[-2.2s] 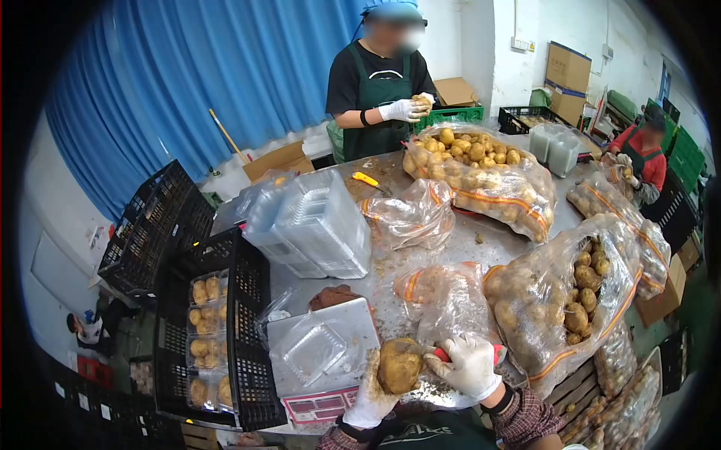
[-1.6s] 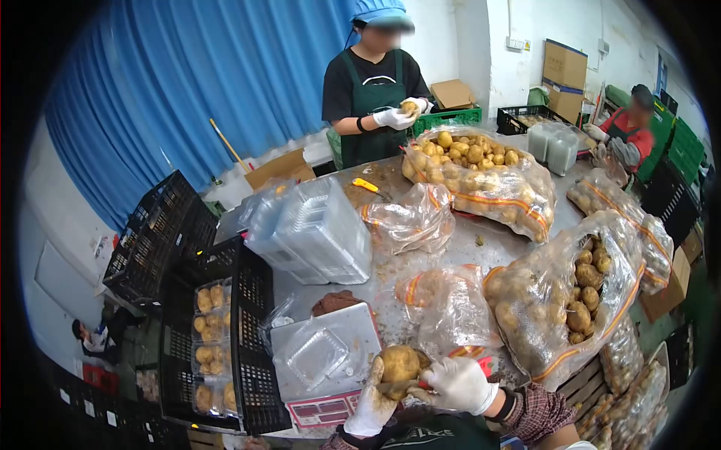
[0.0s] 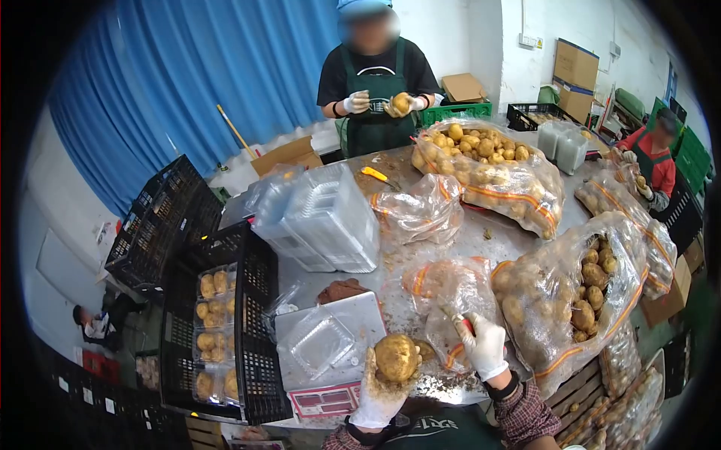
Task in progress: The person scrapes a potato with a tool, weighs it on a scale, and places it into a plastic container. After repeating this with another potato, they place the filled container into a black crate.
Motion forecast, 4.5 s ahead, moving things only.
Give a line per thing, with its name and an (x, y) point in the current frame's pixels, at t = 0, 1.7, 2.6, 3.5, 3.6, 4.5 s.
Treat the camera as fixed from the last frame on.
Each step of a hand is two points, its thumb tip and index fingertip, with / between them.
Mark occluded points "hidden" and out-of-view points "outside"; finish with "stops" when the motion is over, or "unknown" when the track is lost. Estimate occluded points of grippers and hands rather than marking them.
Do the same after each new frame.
yellow potato: (397, 358) hidden (307, 357) stops
oval brownish potato: hidden (589, 314) (402, 346) (410, 343) (411, 351) (410, 357)
red-handled knife: (464, 324) (444, 350) (444, 350) hidden hidden hidden
crumpled clear plastic bag with orange stripe: (456, 318) (456, 318) (447, 309) (460, 324) (448, 334) (449, 328)
left hand: (366, 352)/(401, 344) (458, 400)/(463, 374) (381, 344)/(402, 335) (393, 334)/(410, 322) (396, 341)/(408, 330) (404, 363)/(403, 339)
right hand: (450, 329)/(462, 334) (582, 323)/(594, 307) (457, 301)/(465, 287) (436, 332)/(439, 312) (409, 364)/(410, 351) (450, 313)/(457, 307)

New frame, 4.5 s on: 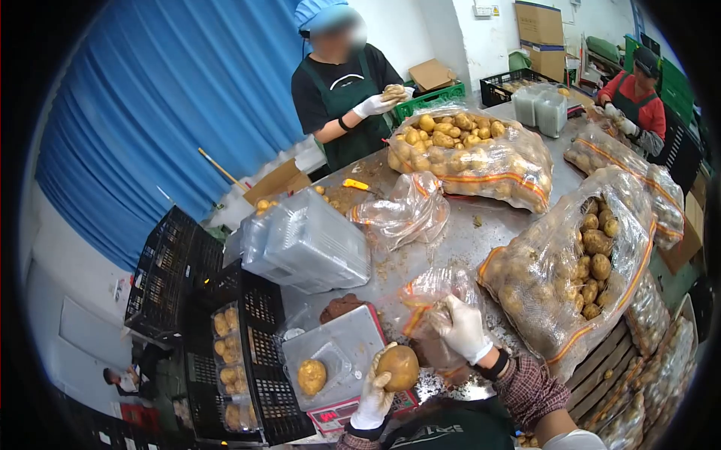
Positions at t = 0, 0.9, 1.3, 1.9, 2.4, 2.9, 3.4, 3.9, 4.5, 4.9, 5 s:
oval brownish potato: (398, 368) (393, 383) (383, 368) (392, 369) (386, 365) (386, 373) (378, 374) (373, 370) (360, 372) (358, 368) (356, 365)
crumpled clear plastic bag with orange stripe: (437, 332) (428, 340) (425, 342) (433, 341) (430, 336) (430, 343) (443, 328) (447, 316) stops
left hand: (389, 375)/(392, 350) (384, 395)/(386, 362) (355, 367)/(382, 352) (365, 367)/(393, 356) (358, 361)/(383, 350) (356, 366)/(394, 354) (346, 370)/(378, 356) (347, 369)/(369, 355) (341, 375)/(359, 359) (337, 371)/(354, 356) (328, 368)/(355, 353)
right hand: (433, 318)/(442, 310) (423, 336)/(423, 325) (407, 343)/(413, 312) (395, 340)/(399, 335) (391, 361)/(397, 352) (398, 346)/(408, 336) (426, 304)/(425, 296) (375, 371)/(369, 349) (383, 384)/(382, 373) (378, 389)/(380, 381) (390, 383)/(397, 378)

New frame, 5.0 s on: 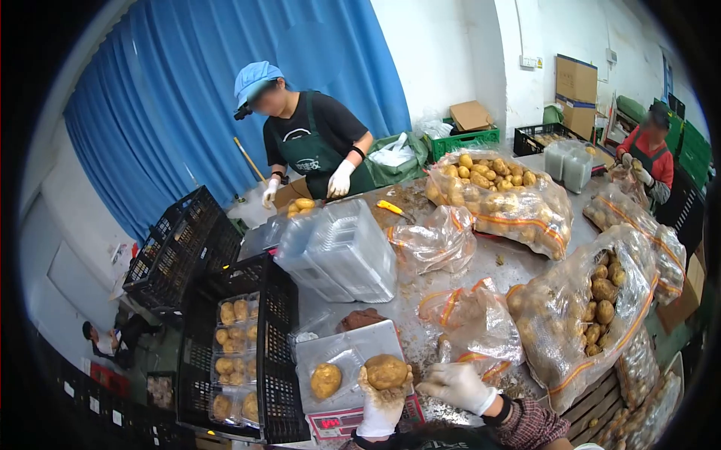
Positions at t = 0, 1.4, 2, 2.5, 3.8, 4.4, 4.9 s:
oval brownish potato: (385, 371) (398, 377) (397, 378) (394, 377) (408, 369) (403, 369) (388, 368)
crumpled clear plastic bag with orange stripe: (482, 330) (482, 330) (482, 330) (474, 342) (456, 393) (457, 381) (484, 350)
left hand: (358, 371)/(384, 360) (375, 379)/(390, 366) (389, 386)/(387, 360) (377, 379)/(392, 362) (397, 367)/(413, 357) (389, 361)/(401, 357) (358, 363)/(388, 357)
right hand: (421, 389)/(427, 386) (427, 370)/(434, 355) (427, 373)/(428, 365) (474, 325)/(501, 293) (424, 366)/(425, 358) (427, 375)/(429, 362) (467, 328)/(468, 324)

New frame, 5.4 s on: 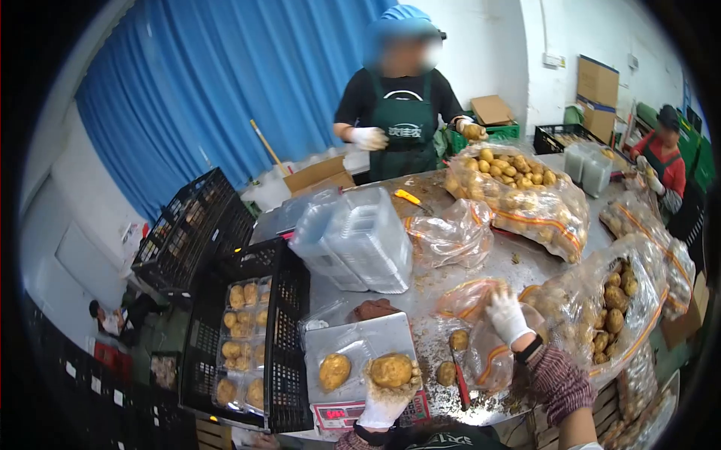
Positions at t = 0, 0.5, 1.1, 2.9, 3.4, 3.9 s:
oval brownish potato: (391, 370) (377, 358) (356, 352) stops
left hand: (363, 363)/(399, 356) (349, 378)/(331, 362) (300, 387)/(293, 375) unknown
right hand: (492, 312)/(488, 306) (369, 372)/(371, 342) (380, 342)/(378, 328) unknown

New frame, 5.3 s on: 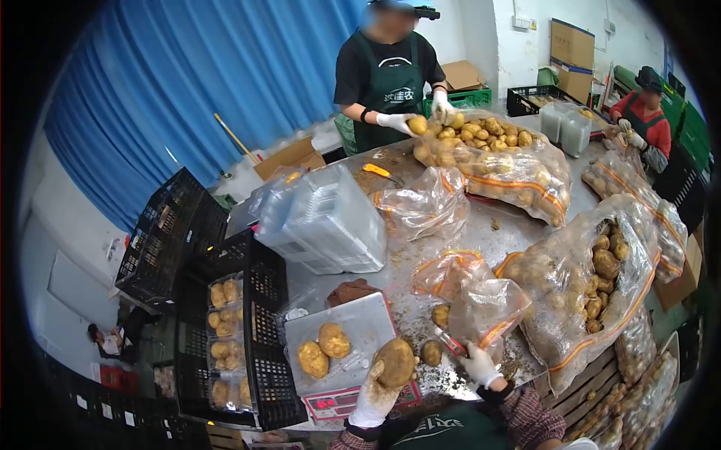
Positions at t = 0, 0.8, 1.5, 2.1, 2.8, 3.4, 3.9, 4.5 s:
large dirty brown potato: (394, 363) (402, 372) (410, 374) (406, 371) (404, 370) (406, 368) (406, 369) (400, 367)
red-handled knife: (451, 342) (439, 367) (446, 361) (439, 372) (437, 384) (443, 360) (444, 360) (446, 348)
left hand: (379, 363)/(393, 346) (373, 366)/(400, 353) (380, 367)/(408, 357) (376, 366)/(404, 355) (373, 367)/(403, 354) (379, 364)/(400, 352) (416, 384)/(394, 347) (424, 385)/(387, 348)
right hand: (458, 357)/(463, 345) (441, 375)/(452, 359) (449, 367)/(459, 353) (441, 378)/(451, 366) (440, 386)/(451, 372) (443, 368)/(456, 354) (446, 366)/(456, 353) (446, 356)/(458, 341)

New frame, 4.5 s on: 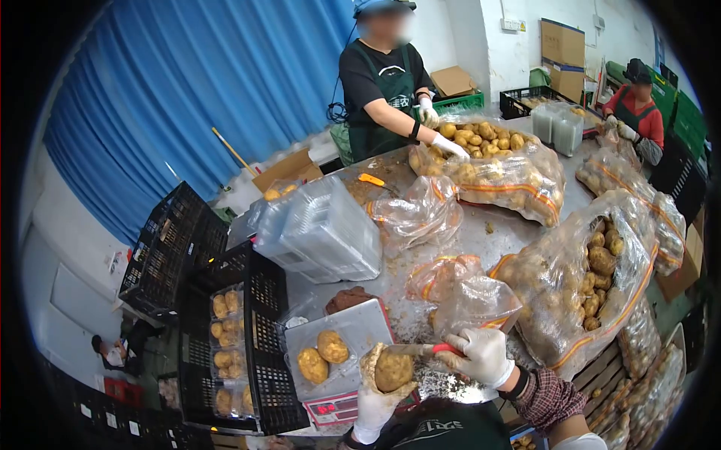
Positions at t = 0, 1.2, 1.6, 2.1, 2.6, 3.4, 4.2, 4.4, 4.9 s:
large dirty brown potato: (393, 369) (388, 377) (395, 378) (405, 378) (391, 367) (394, 370) (389, 373) (393, 373) (404, 395)
red-handled knife: (437, 350) (436, 373) (454, 353) (445, 350) (434, 372) (433, 356) (418, 385) (424, 378) (452, 334)
left hand: (418, 386)/(381, 351) (407, 400)/(378, 357) (417, 403)/(390, 360) (422, 400)/(398, 362) (362, 359)/(385, 341) (366, 361)/(385, 350) (359, 364)/(397, 353) (359, 364)/(399, 353) (380, 383)/(404, 381)
right hand: (437, 357)/(448, 342) (439, 385)/(443, 366) (439, 371)/(441, 341) (432, 363)/(421, 367) (415, 386)/(418, 360) (428, 365)/(445, 347) (412, 393)/(427, 375) (420, 388)/(438, 374) (445, 337)/(447, 331)

